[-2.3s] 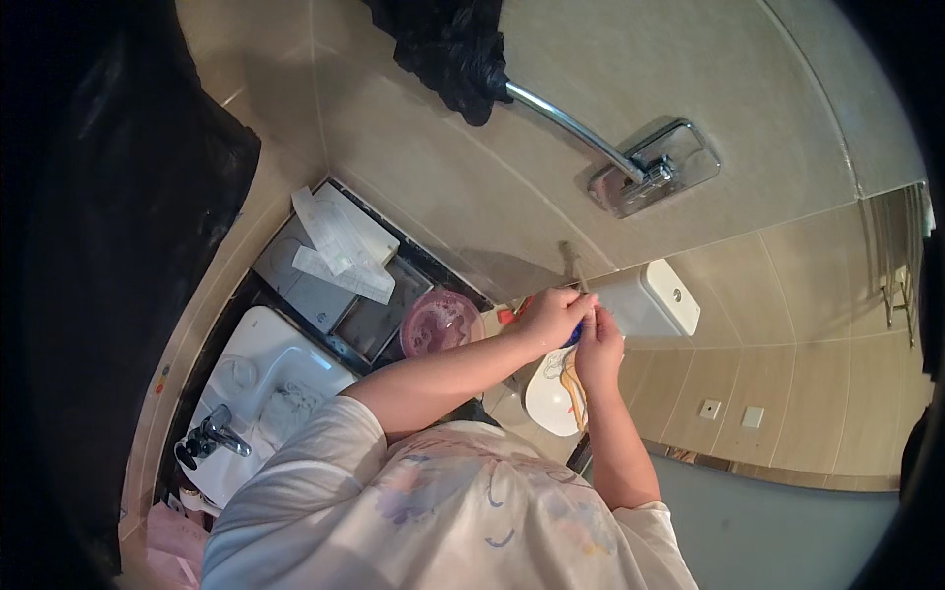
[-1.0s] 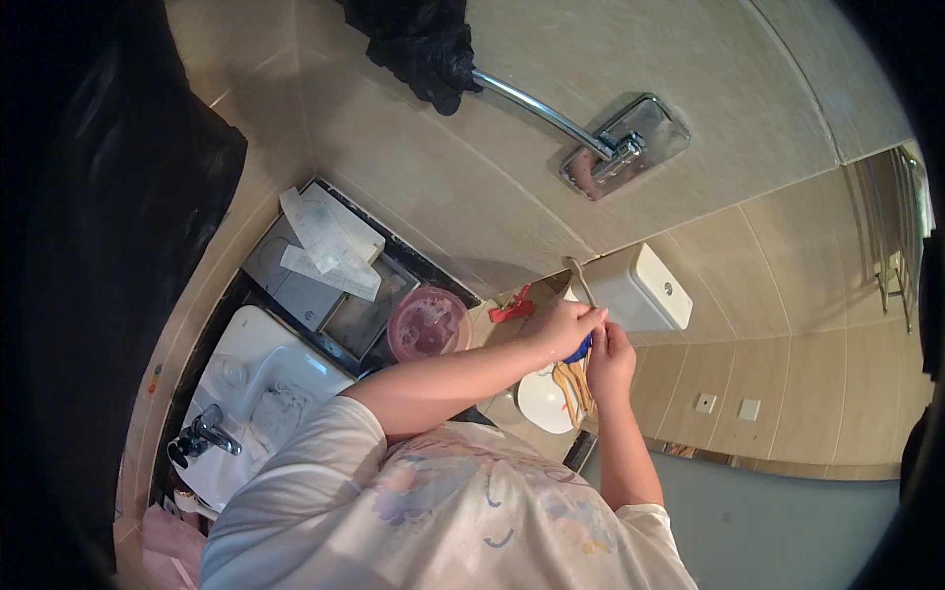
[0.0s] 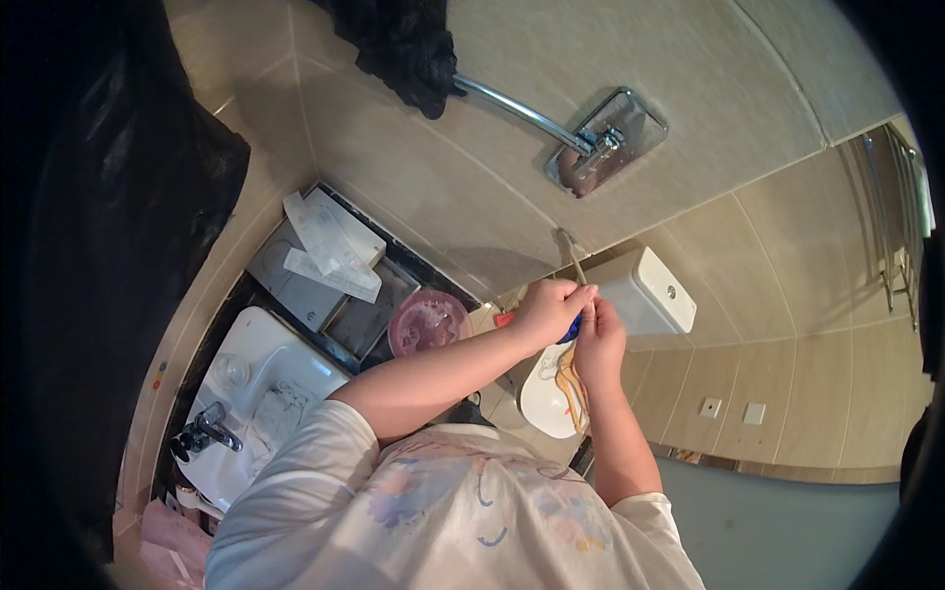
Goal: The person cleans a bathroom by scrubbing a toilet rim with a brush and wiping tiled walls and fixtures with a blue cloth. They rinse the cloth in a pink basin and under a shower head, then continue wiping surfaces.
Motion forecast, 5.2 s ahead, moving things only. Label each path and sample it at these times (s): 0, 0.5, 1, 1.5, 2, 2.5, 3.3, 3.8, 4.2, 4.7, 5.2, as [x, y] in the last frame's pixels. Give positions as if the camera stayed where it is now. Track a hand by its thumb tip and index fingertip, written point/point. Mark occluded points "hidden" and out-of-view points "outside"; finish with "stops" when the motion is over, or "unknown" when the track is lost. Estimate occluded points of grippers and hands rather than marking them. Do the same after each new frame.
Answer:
beige toothbrush: [580, 273] [555, 278] [552, 297] [545, 296] [520, 312] [560, 344] [571, 322] [554, 330] [568, 336] [525, 343] [441, 336]
blue cloth: [570, 329] [549, 328] [552, 348] [509, 348] [505, 344] [520, 341] [543, 344] [541, 348] [531, 338] [453, 352] [417, 383]
left hand: [592, 292]/[591, 304] [566, 289]/[569, 308] [569, 308]/[565, 327] [530, 329]/[537, 321] [522, 340]/[523, 333] [537, 345]/[527, 335] [563, 347]/[552, 343] [556, 355]/[545, 347] [543, 343]/[545, 330] [457, 333]/[456, 331] [422, 363]/[422, 360]
right hand: [586, 303]/[583, 298] [564, 302]/[564, 298] [567, 320]/[568, 318] [555, 318]/[561, 319] [532, 328]/[536, 332] [564, 359]/[567, 367] [570, 344]/[567, 348] [555, 350]/[559, 347] [567, 358]/[573, 355] [533, 361]/[536, 357] [449, 347]/[449, 337]

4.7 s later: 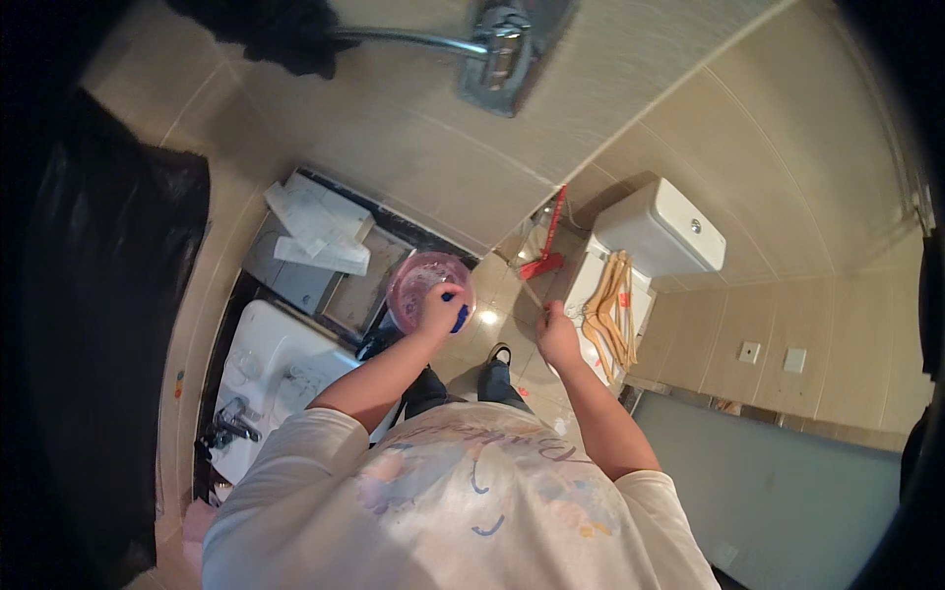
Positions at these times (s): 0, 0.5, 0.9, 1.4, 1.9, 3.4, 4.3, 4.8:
beige toothbrush: [533, 296] [445, 299] [524, 303] [514, 291] [478, 278] [526, 304] [543, 307] [555, 304]
blue cloth: [458, 314] [419, 352] [431, 365] [429, 365] [429, 365] [487, 268] [512, 280] [492, 283]
left hand: [459, 294]/[458, 292] [422, 331]/[422, 328] [436, 345]/[435, 342] [435, 346]/[436, 343] [435, 343]/[435, 340] [488, 277]/[483, 256] [514, 282]/[505, 266] [501, 282]/[487, 268]
right hand: [542, 316]/[547, 311] [454, 310]/[454, 299] [520, 314]/[512, 319] [494, 294]/[485, 289] [480, 285]/[468, 285] [536, 328]/[537, 364] [555, 332]/[553, 358] [564, 325]/[558, 355]

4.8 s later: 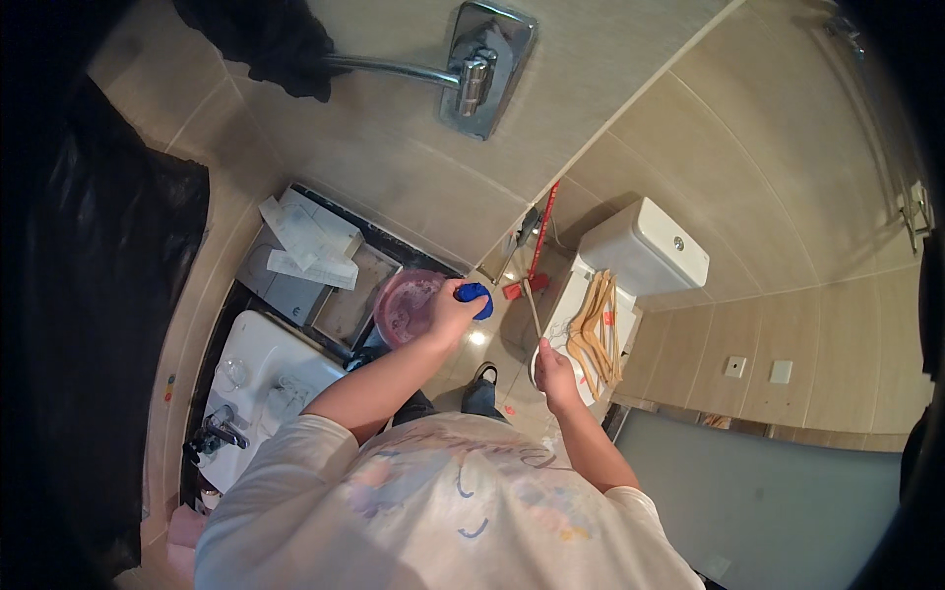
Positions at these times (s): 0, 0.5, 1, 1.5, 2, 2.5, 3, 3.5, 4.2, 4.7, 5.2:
beige toothbrush: [536, 320] [528, 320] [516, 285] [526, 258] [491, 251] [495, 257] [479, 246] [514, 224] [498, 200] [481, 209] [462, 239]
blue cloth: [475, 299] [493, 299] [465, 315] [491, 312] [489, 320] [499, 316] [487, 309] [497, 304] [493, 278] [483, 278] [468, 294]
left hand: [484, 298]/[471, 285] [495, 299]/[487, 282] [460, 314]/[462, 296] [496, 291]/[501, 280] [506, 266]/[509, 268] [508, 265]/[515, 280] [492, 255]/[503, 267] [514, 246]/[518, 254] [499, 220]/[511, 231] [487, 223]/[499, 236] [476, 240]/[486, 256]
right hand: [545, 340]/[540, 369] [540, 339]/[542, 373] [525, 304]/[527, 299] [531, 270]/[539, 270] [505, 271]/[511, 274] [509, 272]/[509, 276] [494, 262]/[498, 262] [510, 254]/[510, 252] [503, 231]/[502, 235] [488, 233]/[487, 238] [478, 255]/[485, 262]

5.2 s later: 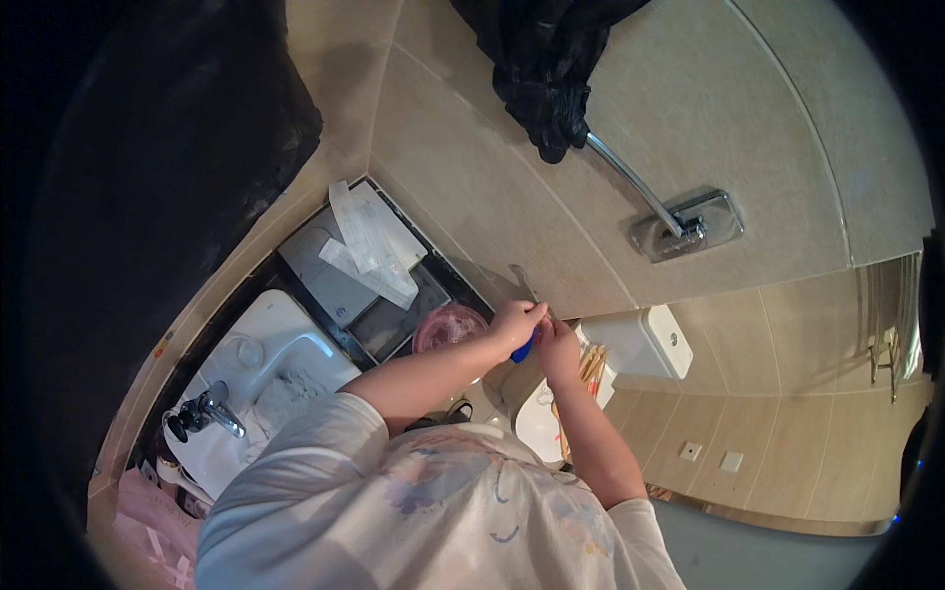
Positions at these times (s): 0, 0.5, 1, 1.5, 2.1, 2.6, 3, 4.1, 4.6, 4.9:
beige toothbrush: [533, 298] [562, 278] [543, 281] [534, 290] [527, 287] [511, 263] [510, 257] [572, 344] [574, 383] [570, 387]
blue cloth: [524, 348] [544, 307] [528, 338] [522, 338] [515, 338] [508, 325] [499, 310] [480, 325] [555, 354] [525, 377]
left hand: [547, 304]/[548, 319] [559, 298]/[555, 310] [554, 293]/[551, 308] [546, 299]/[538, 313] [536, 290]/[537, 305] [531, 271]/[528, 286] [525, 263]/[522, 280] [484, 321]/[480, 305] [551, 351]/[553, 335] [526, 376]/[526, 360]
right hand: [546, 318]/[545, 324] [554, 313]/[550, 312] [550, 309]/[547, 309] [542, 313]/[538, 320] [535, 308]/[534, 312] [530, 286]/[527, 284] [525, 281]/[521, 281] [577, 360]/[573, 377] [579, 395]/[575, 417] [578, 402]/[573, 413]

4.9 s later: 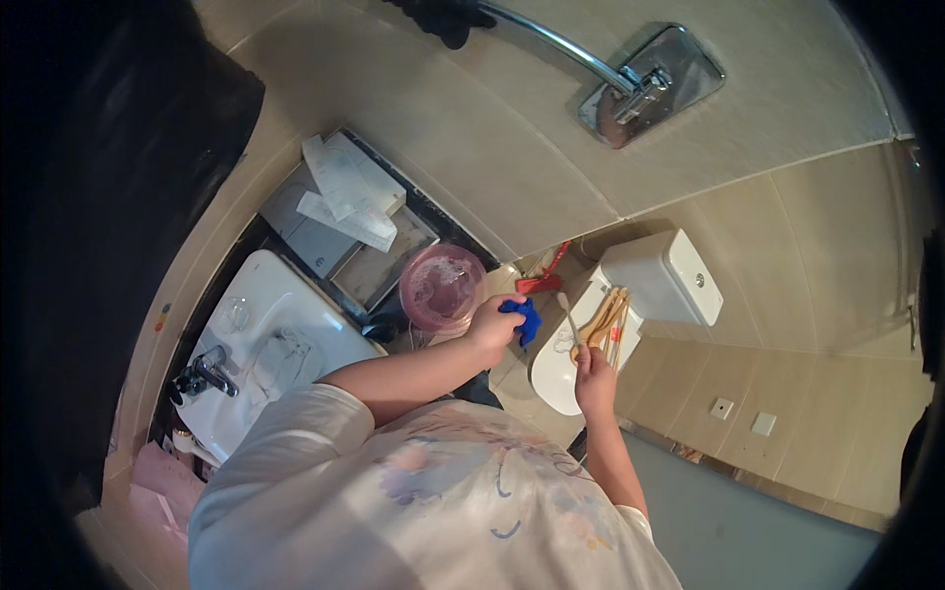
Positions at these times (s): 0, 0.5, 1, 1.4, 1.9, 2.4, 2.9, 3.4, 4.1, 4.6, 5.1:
beige toothbrush: [574, 329] [460, 295] [465, 313] [485, 301] [511, 259] [505, 248] [496, 258] [475, 245] [519, 266] [555, 267] [581, 255]
blue cloth: [521, 319] [439, 334] [436, 324] [440, 317] [440, 320] [432, 319] [437, 321] [437, 313] [458, 299] [470, 295] [467, 274]
left hand: [521, 317]/[521, 299] [434, 330]/[430, 315] [428, 319]/[428, 306] [436, 313]/[434, 299] [432, 316]/[433, 304] [422, 317]/[423, 304] [424, 317]/[425, 303] [425, 309]/[427, 297] [446, 296]/[449, 282] [460, 289]/[462, 275] [458, 269]/[456, 253]
right hand: [582, 347]/[579, 360] [468, 310]/[466, 300] [477, 312]/[479, 310] [502, 318]/[506, 314] [514, 275]/[521, 280] [509, 264]/[513, 271] [501, 266]/[508, 272] [481, 254]/[490, 266] [529, 272]/[538, 281] [571, 262]/[583, 269] [583, 274]/[590, 289]

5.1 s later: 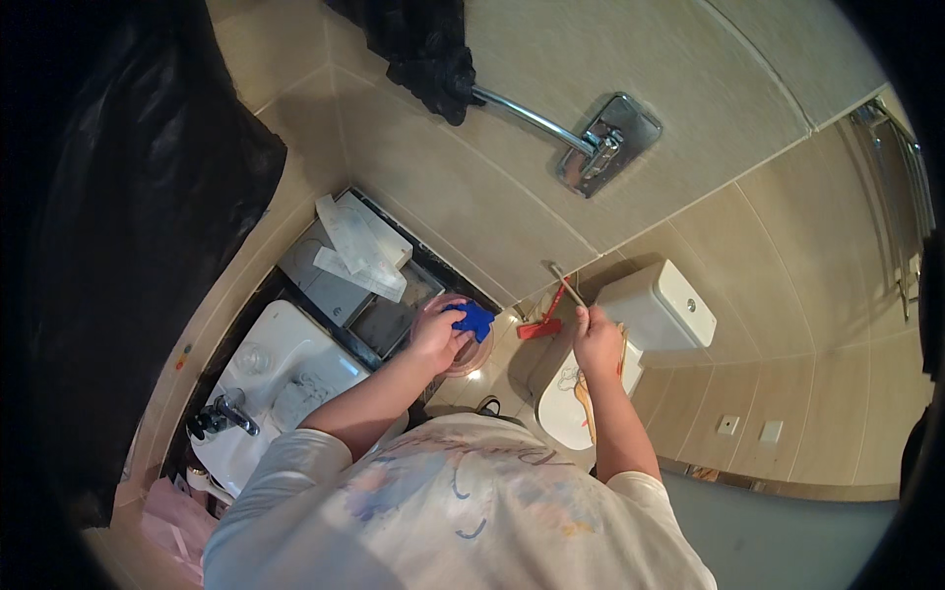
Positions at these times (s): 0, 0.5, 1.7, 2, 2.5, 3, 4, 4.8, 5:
beige toothbrush: [573, 294] [567, 308] [585, 294] [604, 313] [576, 353] [573, 372] [587, 370] [581, 370] [573, 374]
blue cloth: [472, 319] [485, 328] [486, 313] [492, 304] [500, 332] [548, 346] [548, 353] [549, 345] [549, 345]
left hand: [464, 314]/[462, 300] [475, 320]/[474, 307] [477, 309]/[478, 294] [480, 300]/[482, 285] [504, 334]/[500, 316] [550, 343]/[546, 329] [550, 354]/[546, 335] [549, 345]/[544, 328] [549, 343]/[543, 326]
right hand: [575, 310]/[584, 323] [577, 320]/[587, 336] [584, 311]/[586, 330] [598, 330]/[597, 351] [579, 367]/[583, 381] [584, 387]/[589, 393] [595, 392]/[595, 382] [587, 395]/[588, 384] [582, 397]/[582, 389]

